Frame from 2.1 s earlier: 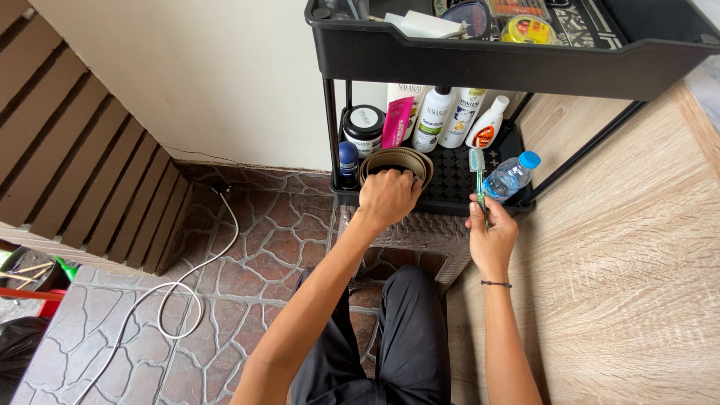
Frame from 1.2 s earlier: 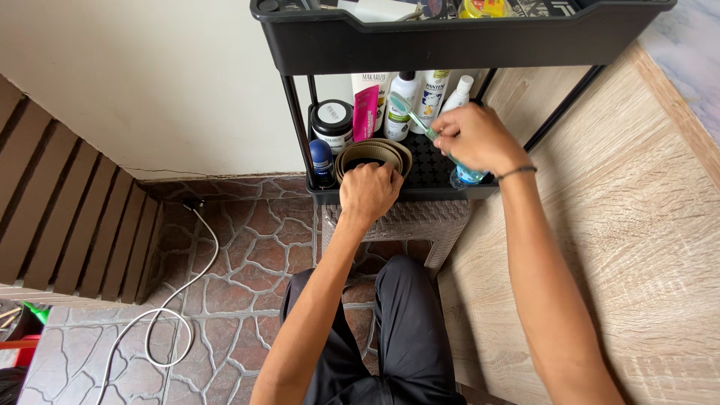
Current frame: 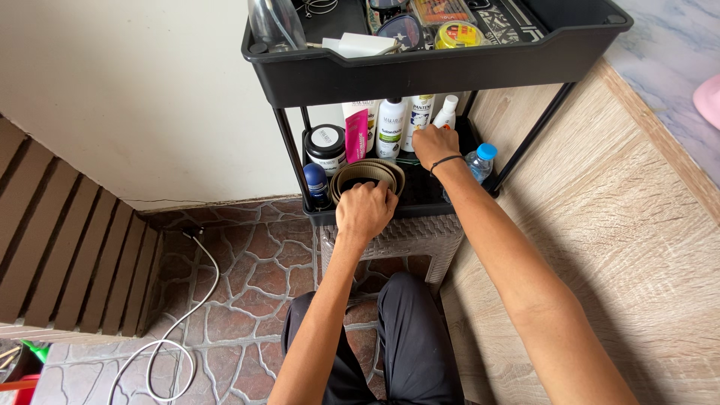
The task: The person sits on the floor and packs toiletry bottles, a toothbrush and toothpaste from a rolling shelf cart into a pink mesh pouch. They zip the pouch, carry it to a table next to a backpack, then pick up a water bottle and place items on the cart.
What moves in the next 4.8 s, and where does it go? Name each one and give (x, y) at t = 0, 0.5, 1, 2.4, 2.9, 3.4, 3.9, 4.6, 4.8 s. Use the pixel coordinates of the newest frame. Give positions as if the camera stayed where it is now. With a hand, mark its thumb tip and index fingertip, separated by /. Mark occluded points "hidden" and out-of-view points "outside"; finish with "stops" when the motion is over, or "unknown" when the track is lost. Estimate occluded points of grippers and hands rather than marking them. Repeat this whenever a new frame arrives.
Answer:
rolled tan belt: (367, 181) (370, 179) (370, 180) (367, 180) (368, 184) (368, 185) (368, 181) (376, 186) (404, 181)
clear water bottle with blue cap: (477, 166) (477, 166) (477, 166) (477, 166) (477, 166) (465, 178) (463, 156) (473, 137) (473, 137)
left hand: (390, 190)/(378, 196) (392, 190)/(381, 193) (392, 188)/(380, 193) (391, 189)/(378, 194) (391, 192)/(380, 196) (389, 192)/(379, 196) (391, 189)/(380, 195) (403, 196)/(397, 199) (427, 196)/(423, 197)
right hand: (424, 148)/(423, 147) (427, 147)/(425, 143) (413, 158)/(414, 155) (408, 173)/(410, 160) (457, 170)/(451, 137) (464, 169)/(472, 150) (453, 145)/(463, 126) (474, 145)/(461, 135) (491, 177)/(482, 163)

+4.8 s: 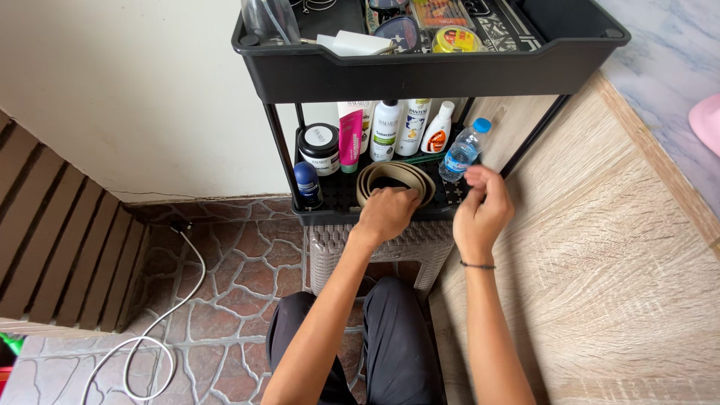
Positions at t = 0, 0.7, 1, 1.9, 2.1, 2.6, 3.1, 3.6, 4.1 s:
rolled tan belt: (395, 185) (437, 187) (444, 188) (443, 192) (444, 195) (441, 190) stops
left hand: (416, 201)/(413, 202) (459, 202)/(459, 204) (418, 178)/(412, 159) (411, 191)/(430, 174) (406, 192)/(432, 180) (436, 199)/(418, 157) (431, 185)/(421, 153) (319, 197)/(272, 181) (294, 181)/(294, 162)
right hand: (480, 185)/(471, 170) (485, 220)/(482, 202) (478, 219)/(479, 204) (475, 218)/(477, 205) (474, 218)/(477, 206) (472, 218)/(475, 206) stops

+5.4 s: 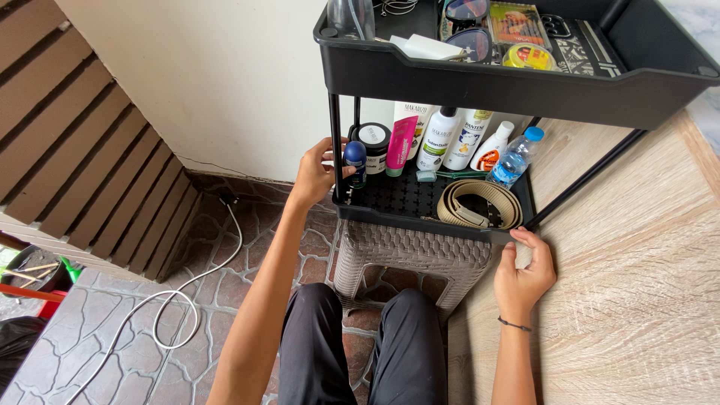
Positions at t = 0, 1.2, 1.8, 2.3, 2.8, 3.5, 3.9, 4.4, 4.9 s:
right hand: (513, 242)/(517, 231) (403, 166)/(408, 163) (391, 161)/(395, 165) (390, 161)/(396, 167) (388, 160)/(399, 167) (387, 166)/(400, 169) (384, 170)/(396, 171) (384, 173)/(395, 170) (393, 173)/(403, 174)

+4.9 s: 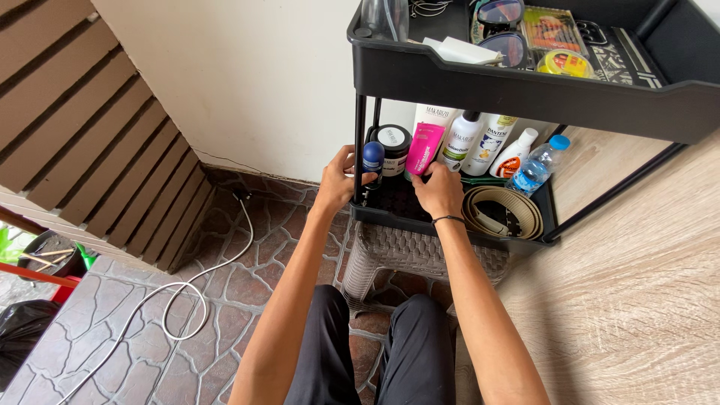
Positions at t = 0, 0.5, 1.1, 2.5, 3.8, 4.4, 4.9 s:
right hand: (412, 176)/(422, 177) (412, 176)/(421, 172) (416, 176)/(427, 171) (473, 113)/(483, 108) (496, 121)/(506, 115) (498, 118)/(511, 105) (466, 204)/(479, 182)

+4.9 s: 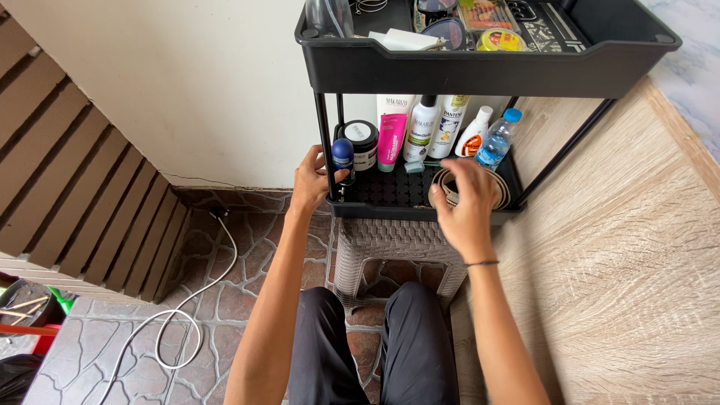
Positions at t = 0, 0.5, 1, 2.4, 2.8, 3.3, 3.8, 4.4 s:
right hand: (435, 186)/(444, 163) (427, 200)/(423, 194) (430, 192)/(427, 185) unknown

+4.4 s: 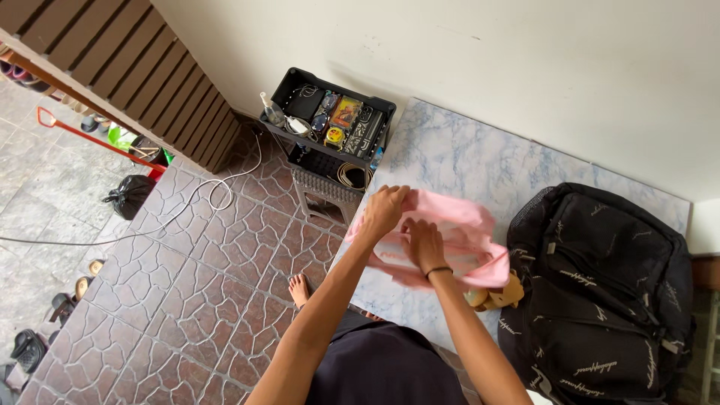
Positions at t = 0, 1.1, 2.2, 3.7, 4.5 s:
pink mesh pouch: (430, 239) (421, 259) (422, 256) (424, 260) (421, 268)
left hand: (404, 201)/(405, 197) (389, 214)/(385, 212) (404, 211)/(397, 211) (400, 211)/(396, 214) (390, 222)/(386, 224)
right hand: (402, 242)/(404, 231) (399, 273)/(400, 245) (400, 259)/(404, 235) (408, 236)/(410, 219) (413, 257)/(414, 246)

